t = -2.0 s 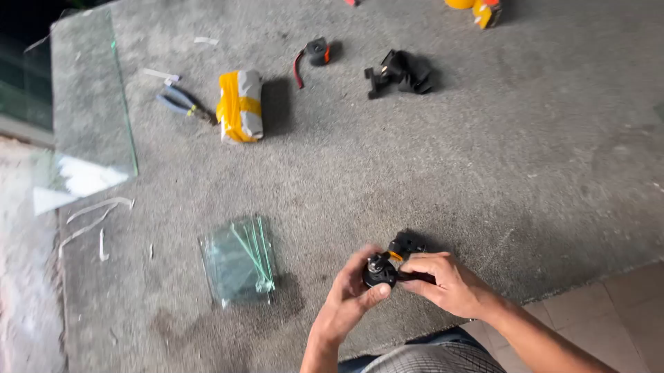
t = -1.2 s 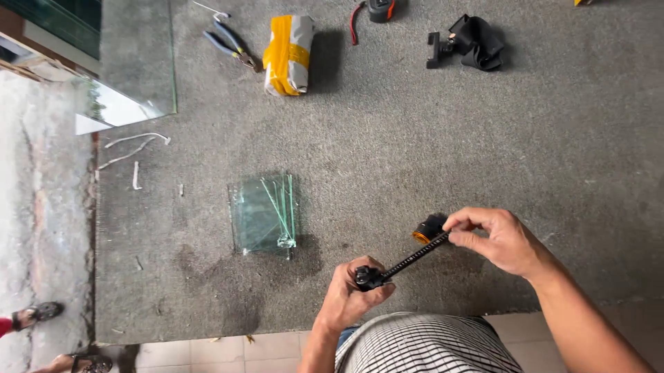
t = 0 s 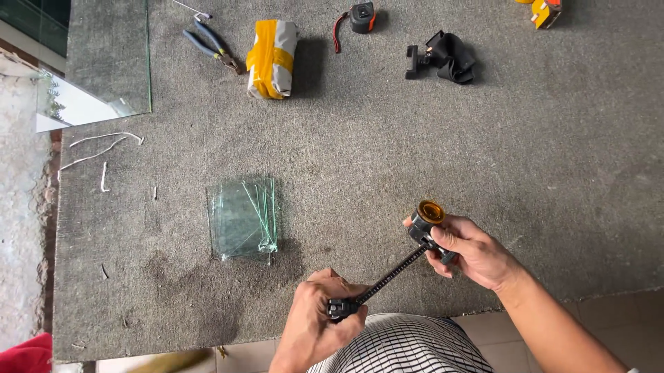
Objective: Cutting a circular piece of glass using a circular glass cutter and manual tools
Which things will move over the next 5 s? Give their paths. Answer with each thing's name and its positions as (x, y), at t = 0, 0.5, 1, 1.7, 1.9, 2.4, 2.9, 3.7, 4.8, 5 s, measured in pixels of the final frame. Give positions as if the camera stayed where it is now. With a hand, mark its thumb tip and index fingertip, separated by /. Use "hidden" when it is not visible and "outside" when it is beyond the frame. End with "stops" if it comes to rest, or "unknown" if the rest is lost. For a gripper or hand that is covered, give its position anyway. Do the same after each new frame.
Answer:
black suction base with ruler arm (circle cutter): (358, 300) (354, 305) (382, 298) (373, 324) (371, 326) (363, 330) (360, 327) (364, 321) (353, 308) (357, 307)
cutter head with amber oil cap: (430, 223) (423, 229) (412, 247) (398, 288) (400, 290) (395, 299) (388, 297) (391, 292) (372, 282) (376, 273)
left hand: (362, 312)/(370, 288) (362, 318)/(368, 295) (394, 301)/(393, 274) (407, 347)/(358, 317) (402, 353)/(357, 317) (377, 344)/(371, 319) (375, 338)/(369, 317) (378, 329)/(372, 310) (370, 313)/(359, 292) (372, 313)/(363, 292)
right hand: (433, 234)/(405, 226) (425, 241)/(400, 231) (408, 266)/(386, 236) (404, 314)/(379, 260) (402, 316)/(384, 262) (401, 316)/(384, 273) (394, 321)/(378, 273) (396, 314)/(382, 269) (393, 308)/(406, 289) (404, 294)/(405, 291)

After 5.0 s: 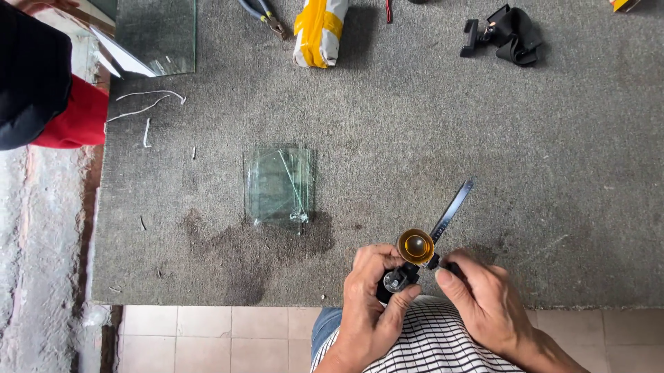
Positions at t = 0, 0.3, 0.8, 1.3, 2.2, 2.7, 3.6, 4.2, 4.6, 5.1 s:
black suction base with ruler arm (circle cutter): (400, 278) (399, 272) (402, 270) (404, 261) (459, 255) (466, 257) (439, 262) (440, 258) (422, 230) (425, 229)
cutter head with amber oil cap: (417, 249) (415, 246) (415, 240) (445, 272) (501, 278) (505, 277) (476, 252) (476, 248) (446, 232) (447, 231)
small rectangular glass pane: hidden hidden hidden hidden (280, 181) (407, 224) stops
left hand: (418, 285)/(407, 264) (419, 280)/(405, 257) (416, 278)/(413, 249) (395, 285)/(384, 227) (241, 177)/(237, 181) (405, 195)/(406, 174) (444, 285)/(435, 223) (450, 282)/(446, 238) (427, 251)/(417, 214) (425, 248)/(417, 205)
right hand: (442, 274)/(441, 272) (443, 268)/(443, 272) (447, 258)/(441, 251) (429, 284)/(435, 264) (474, 284)/(498, 304) (480, 284)/(511, 306) (458, 265)/(475, 277) (460, 262)/(474, 272) (444, 244)/(454, 248) (476, 235)/(473, 231)

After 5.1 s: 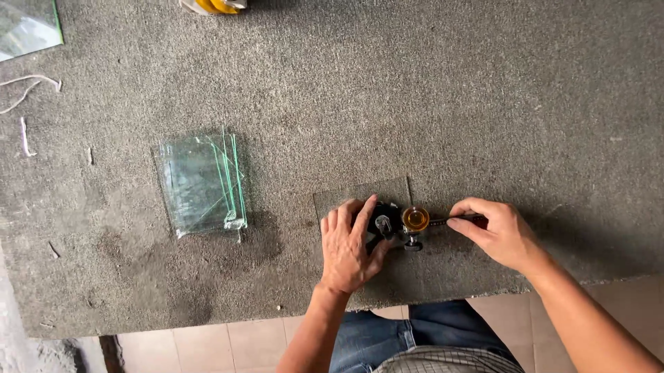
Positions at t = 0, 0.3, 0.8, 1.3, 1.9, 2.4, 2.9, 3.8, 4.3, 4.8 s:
black suction base with ruler arm (circle cutter): (388, 221) (388, 221) (377, 247) (386, 225) (390, 218) (390, 217) (388, 218) (374, 223) (381, 218) (386, 222)
cutter head with amber oil cap: (415, 221) (416, 219) (405, 245) (419, 226) (418, 216) (417, 215) (417, 216) (408, 228) (403, 234) (418, 226)
left hand: (389, 245)/(373, 197) (389, 238)/(371, 198) (352, 226)/(364, 214) (386, 233)/(371, 202) (382, 233)/(375, 194) (383, 236)/(374, 196) (383, 233)/(375, 197) (390, 233)/(374, 199) (386, 231)/(376, 197) (238, 354)/(227, 343)
right hand: (451, 221)/(448, 215) (464, 218)/(460, 219) (481, 273)/(473, 255) (480, 215)/(473, 213) (480, 207)/(471, 203) (480, 204)/(468, 205) (471, 201)/(470, 204) (371, 230)/(379, 211) (380, 196)/(389, 205) (477, 196)/(478, 191)

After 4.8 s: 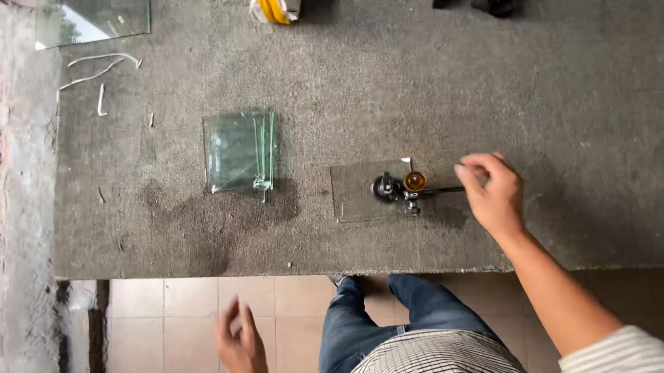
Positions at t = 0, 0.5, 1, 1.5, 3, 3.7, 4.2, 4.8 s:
black suction base with ruler arm (circle cutter): (388, 189) (388, 189) (390, 189) (389, 190) (369, 233) (391, 184) (394, 184) (396, 188)
cutter head with amber oil cap: (414, 184) (414, 184) (415, 185) (415, 185) hidden (384, 164) (405, 161) (423, 195)
small rectangular glass pane: (373, 191) (373, 191) (373, 191) (373, 191) (401, 191) (382, 188) stops
left hand: (243, 307)/(234, 298) (321, 253)/(311, 238) (347, 185)/(296, 141) (344, 192)/(309, 124) (451, 266)/(430, 234) (426, 261)/(419, 218) (357, 230)/(362, 192) (359, 225)/(367, 197)
right hand: (462, 169)/(463, 166) (477, 210)/(474, 214) (462, 191)/(465, 183) (447, 191)/(450, 187) (387, 228)/(346, 210) (382, 159)/(396, 108) (407, 156)/(433, 101) (423, 204)/(469, 173)

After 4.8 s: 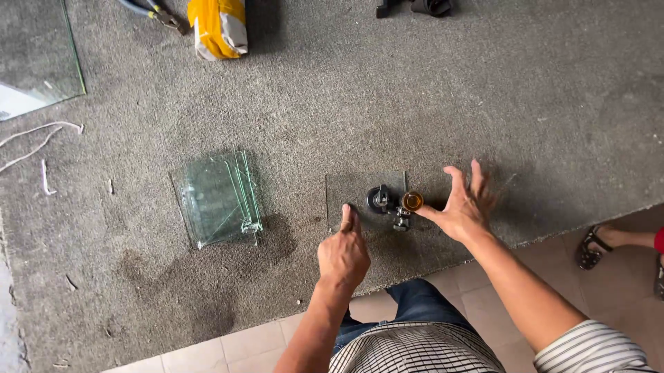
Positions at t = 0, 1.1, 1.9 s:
black suction base with ruler arm (circle cutter): (383, 200) (383, 201) (374, 169)
cutter head with amber oil cap: (411, 203) (397, 224) (390, 155)
left hand: (356, 245)/(356, 215) (386, 211)/(380, 188) (392, 177)/(387, 169)
right hand: (412, 209)/(446, 170) (379, 206)/(384, 194) (491, 258)/(490, 253)

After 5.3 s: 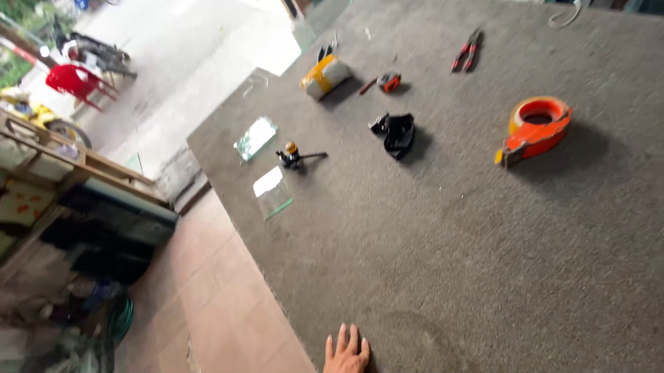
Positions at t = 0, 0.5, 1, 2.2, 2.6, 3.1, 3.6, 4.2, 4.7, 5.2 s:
small rectangular glass pane: (274, 193) (274, 193) (274, 193) (274, 193) (286, 197) (295, 211) (299, 218) stops
pen-style glass cutter with brass end: hidden hidden (283, 322) (278, 209) (279, 207) (272, 233) (258, 220) (254, 216) (252, 228) (315, 221)

